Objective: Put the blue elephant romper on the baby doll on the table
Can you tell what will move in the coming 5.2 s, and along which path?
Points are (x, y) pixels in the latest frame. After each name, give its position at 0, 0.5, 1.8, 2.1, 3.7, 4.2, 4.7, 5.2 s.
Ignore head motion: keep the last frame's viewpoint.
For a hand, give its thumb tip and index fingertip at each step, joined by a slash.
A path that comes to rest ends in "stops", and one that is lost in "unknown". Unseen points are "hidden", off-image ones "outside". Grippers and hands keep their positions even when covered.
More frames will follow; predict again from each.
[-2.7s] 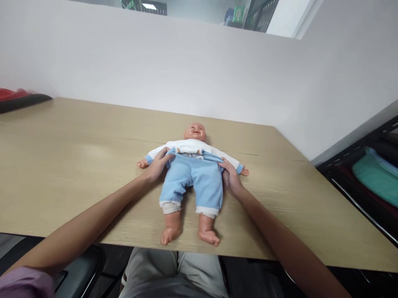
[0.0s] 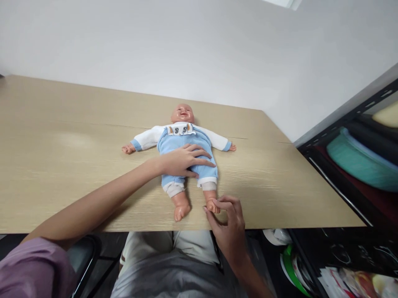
baby doll in white clothes: (185, 147) (184, 147) (183, 140) (181, 142) (178, 143) (178, 142) (181, 139) (182, 142)
blue elephant romper: (187, 155) (186, 156) (185, 153) (183, 154) (179, 155) (179, 155) (182, 153) (180, 156)
left hand: (200, 178)/(217, 169) (197, 178)/(217, 170) (159, 134)/(160, 139) (154, 131)/(154, 134) (158, 135)/(148, 137) (156, 137)/(149, 139) (143, 141)/(143, 138) (137, 135)/(134, 132)
right hand: (210, 207)/(213, 206) (212, 209)/(210, 204) (176, 129)/(180, 127) (162, 115)/(164, 116) (151, 121)/(156, 127) (150, 127)/(149, 126) (172, 119)/(171, 118) (173, 120)/(176, 119)

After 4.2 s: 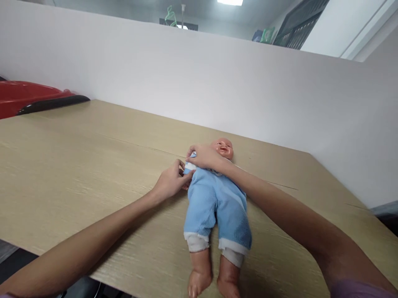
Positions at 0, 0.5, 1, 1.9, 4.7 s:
left hand: (196, 173)/(187, 172) (181, 175)/(181, 170) (175, 165)/(172, 161) (198, 156)/(198, 154) (232, 156)/(233, 155)
right hand: (189, 159)/(188, 157) (211, 153)/(209, 152) (213, 156)/(215, 154) (263, 198)/(265, 184) unknown

